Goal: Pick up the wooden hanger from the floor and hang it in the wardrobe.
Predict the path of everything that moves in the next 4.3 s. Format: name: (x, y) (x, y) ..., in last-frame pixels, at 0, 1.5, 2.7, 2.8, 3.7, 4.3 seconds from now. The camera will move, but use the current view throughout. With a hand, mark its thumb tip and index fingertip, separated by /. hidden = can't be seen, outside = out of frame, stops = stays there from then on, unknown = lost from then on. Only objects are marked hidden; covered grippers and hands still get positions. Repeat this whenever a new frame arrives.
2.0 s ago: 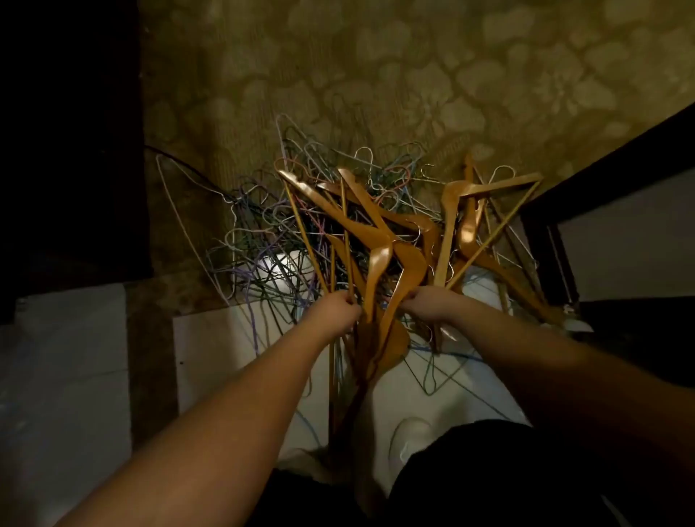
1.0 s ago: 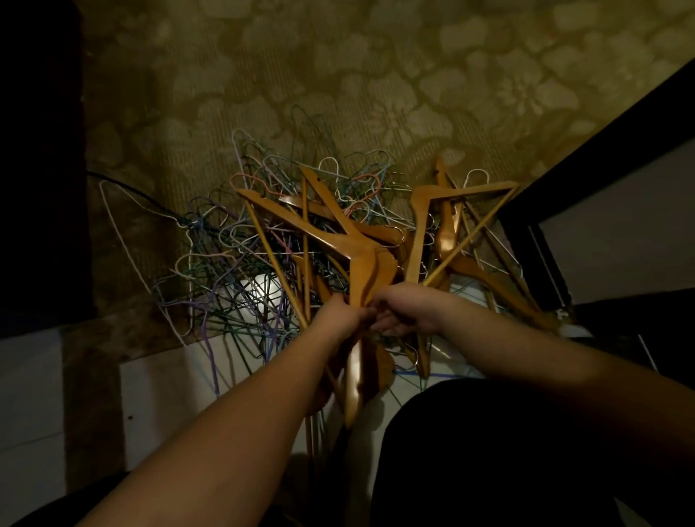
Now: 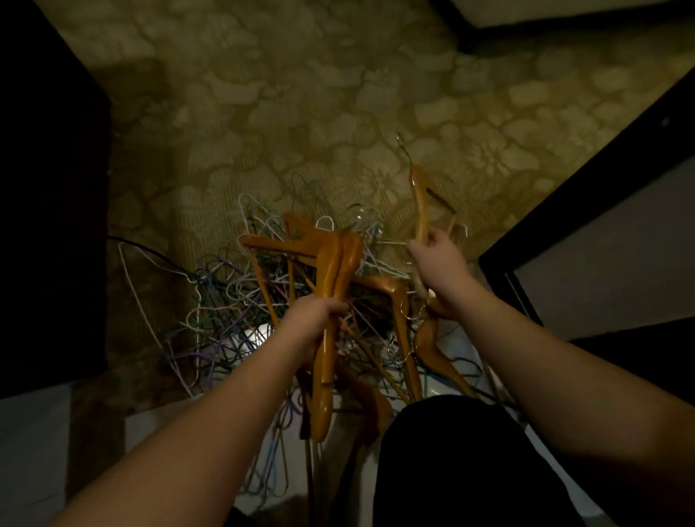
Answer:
brown wooden hanger: (327, 266) (226, 253) (108, 269) outside hidden hidden
brown wooden hanger: (349, 261) (244, 242) (141, 253) (48, 262) hidden hidden
pale wooden hanger: (422, 212) (259, 239) (117, 232) outside hidden hidden
brown wooden hanger: hidden (437, 288) (445, 220) (454, 200) hidden hidden
left hand: (347, 308)/(346, 308) (268, 269)/(284, 248) (191, 313)/(223, 290) (119, 353)/(168, 317) unknown
right hand: (409, 239)/(412, 232) (439, 322)/(441, 311) (450, 254)/(446, 257) (467, 252)/(458, 256) unknown

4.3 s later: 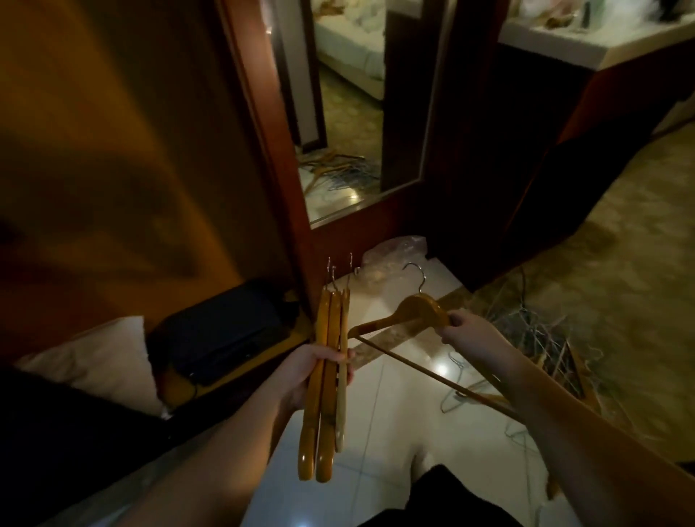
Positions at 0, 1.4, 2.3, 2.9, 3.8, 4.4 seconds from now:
brown wooden hanger: (323, 326) outside outside outside outside outside
brown wooden hanger: (335, 326) outside outside outside outside outside
pale wooden hanger: (345, 326) outside outside outside outside outside
brown wooden hanger: (421, 313) outside outside outside outside outside
left hand: (349, 360)/(355, 356) outside outside outside outside outside
right hand: (433, 327)/(434, 327) (23, 49)/(45, 47) outside outside outside outside

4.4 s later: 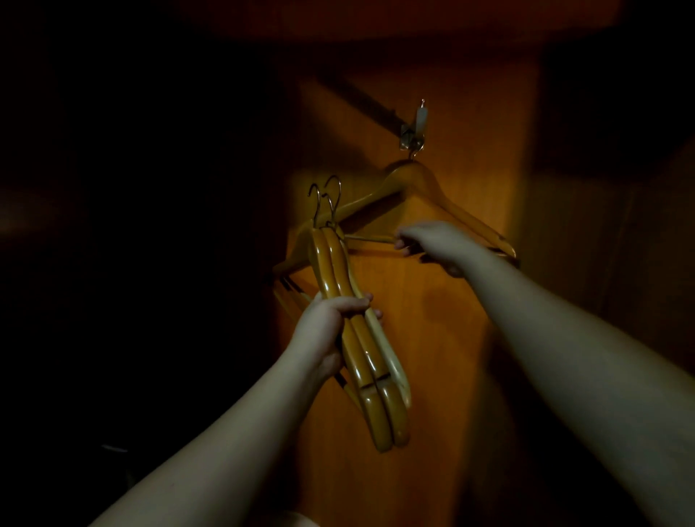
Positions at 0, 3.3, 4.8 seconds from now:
brown wooden hanger: (324, 266) (324, 208) (333, 256)
brown wooden hanger: (340, 266) (343, 209) (354, 258)
pale wooden hanger: (354, 274) (408, 187) (404, 187)
left hand: (369, 304)/(367, 296) (369, 250)/(358, 246) (375, 290)/(374, 280)
right hand: (398, 229)/(393, 240) (434, 189)/(444, 194) (346, 274)/(340, 272)

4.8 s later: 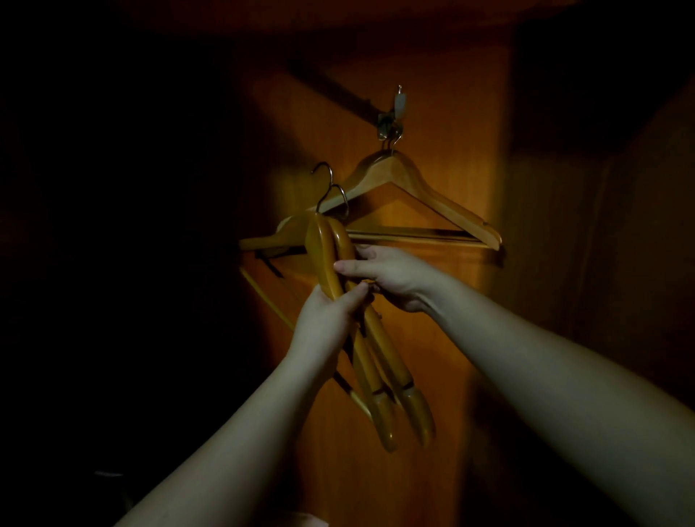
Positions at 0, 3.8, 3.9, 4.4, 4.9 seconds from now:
brown wooden hanger: (320, 250) (306, 212) (310, 222) (352, 257) (412, 261)
brown wooden hanger: (343, 250) (387, 165) stops
left hand: (366, 281)/(364, 270) (335, 241)/(335, 254) (344, 246)/(343, 261) (385, 279)/(372, 287) (407, 292)/(409, 301)
right hand: (336, 267)/(329, 266) (393, 174)/(398, 180) (374, 223)/(376, 237) (383, 339)/(382, 315) (466, 315)/(463, 315)

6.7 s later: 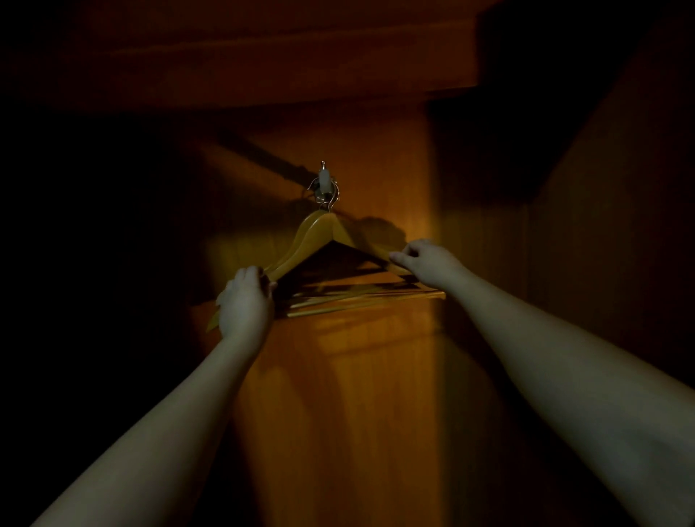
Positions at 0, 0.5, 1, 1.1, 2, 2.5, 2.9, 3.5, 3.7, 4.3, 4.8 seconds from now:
brown wooden hanger: (328, 234) (325, 232) (323, 234) (324, 235) (331, 259) (331, 259) hidden hidden hidden hidden hidden
left hand: (272, 283)/(262, 276) (279, 283)/(260, 270) (281, 282)/(259, 279) (277, 281)/(256, 271) (295, 327)/(293, 323) outside outside unknown
right hand: (390, 254)/(403, 264) (383, 251)/(395, 234) (384, 257)/(392, 243) (385, 256)/(394, 243) (410, 304)/(409, 302) outside outside unknown

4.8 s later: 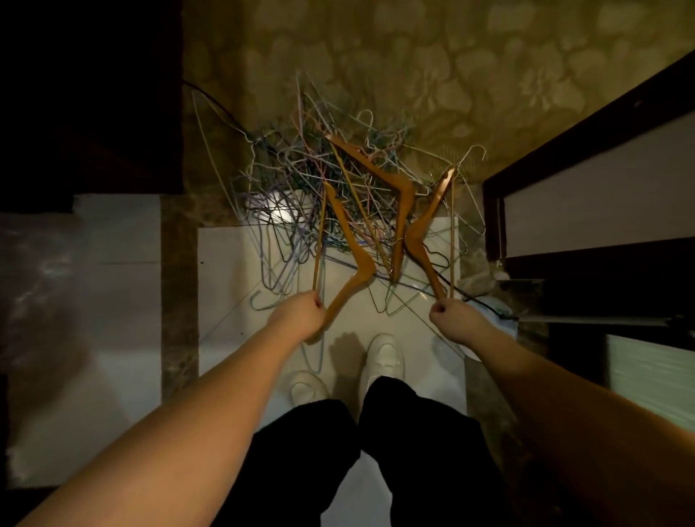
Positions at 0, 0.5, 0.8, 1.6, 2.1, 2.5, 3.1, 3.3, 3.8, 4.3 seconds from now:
brown wooden hanger: (364, 268) (366, 268) (366, 268) (359, 221) (374, 204) (374, 200) (319, 216) (280, 232) (60, 294) hidden
brown wooden hanger: (404, 188) (404, 188) (404, 188) (404, 199) (403, 193) (394, 177) (335, 190) (296, 192) (54, 134) hidden
brown wooden hanger: (415, 239) (415, 238) (414, 235) (409, 226) (410, 222) (399, 211) (422, 205) (429, 190) (456, 157) (456, 277)
left hand: (322, 305)/(321, 308) (358, 283)/(350, 279) (363, 290)/(355, 278) (369, 251)/(366, 244) (389, 234)/(388, 225) (388, 230)/(390, 219) (347, 232)/(341, 220) (317, 243)/(318, 232) (92, 383)/(169, 298) unknown
right hand: (436, 313)/(435, 316) (404, 257)/(416, 246) (404, 250)/(411, 238) (387, 234)/(398, 227) (397, 227)/(393, 223) (386, 218)/(385, 211) (404, 208)/(405, 205) (408, 195)/(413, 190) (457, 191)/(438, 210) unknown

